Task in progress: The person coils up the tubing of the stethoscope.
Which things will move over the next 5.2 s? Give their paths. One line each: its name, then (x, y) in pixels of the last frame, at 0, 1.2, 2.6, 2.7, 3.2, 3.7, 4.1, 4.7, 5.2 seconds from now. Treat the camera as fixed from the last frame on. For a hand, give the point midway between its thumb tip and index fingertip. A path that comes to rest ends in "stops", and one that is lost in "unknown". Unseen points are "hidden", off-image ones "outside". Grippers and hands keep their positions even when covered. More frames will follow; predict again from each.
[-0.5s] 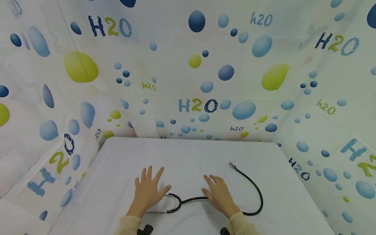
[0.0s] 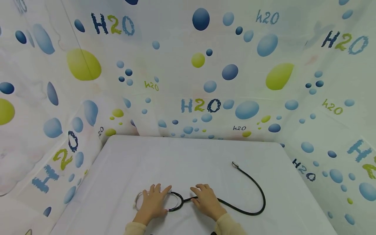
black stethoscope: (195, 198) (200, 182) (197, 192) (197, 192) (197, 188) (199, 186) (197, 186) (191, 185) (194, 182)
left hand: (164, 200) (167, 197) (163, 205) (164, 203) (166, 199) (167, 195) (167, 191) (164, 183) (172, 186)
right hand: (187, 194) (200, 184) (194, 191) (192, 192) (198, 190) (203, 188) (200, 195) (191, 201) (183, 200)

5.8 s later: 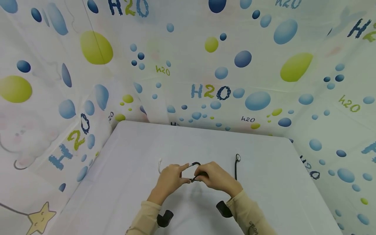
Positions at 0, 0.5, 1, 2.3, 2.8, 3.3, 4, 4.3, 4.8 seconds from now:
black stethoscope: (197, 172) (202, 176) (200, 175) (203, 177) (204, 176) (206, 176) (203, 173) (201, 170) (197, 168)
left hand: (185, 173) (185, 177) (189, 176) (190, 178) (192, 178) (193, 180) (190, 177) (188, 173) (184, 171)
right hand: (191, 179) (192, 175) (185, 171) (193, 165) (195, 163) (196, 161) (200, 165) (197, 177) (190, 186)

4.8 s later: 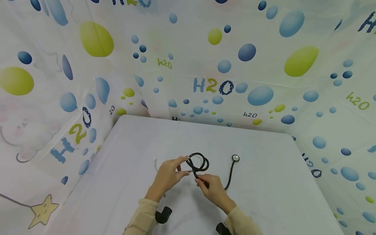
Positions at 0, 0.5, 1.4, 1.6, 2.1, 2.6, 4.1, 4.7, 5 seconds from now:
black stethoscope: (197, 164) (193, 163) (204, 178) (206, 178) (209, 177) (201, 167) (187, 160) (201, 176) (203, 179)
left hand: (184, 166) (181, 165) (193, 178) (195, 178) (197, 176) (188, 169) (177, 162) (189, 176) (191, 179)
right hand: (190, 181) (194, 179) (195, 165) (197, 165) (198, 163) (195, 174) (201, 182) (196, 161) (197, 161)

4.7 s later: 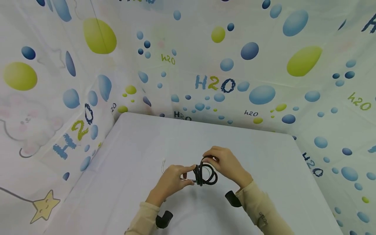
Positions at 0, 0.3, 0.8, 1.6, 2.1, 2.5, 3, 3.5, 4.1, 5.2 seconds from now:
black stethoscope: (203, 174) (205, 177) (204, 171) (199, 166) (199, 165) (195, 165) (199, 168) (200, 169) (202, 168) (203, 168)
left hand: (191, 175) (193, 178) (191, 172) (187, 167) (187, 167) (184, 166) (187, 169) (190, 170) stops
right hand: (198, 159) (199, 159) (200, 169) (198, 180) (202, 185) (201, 178) (202, 164) (200, 163) (205, 160) (203, 164)

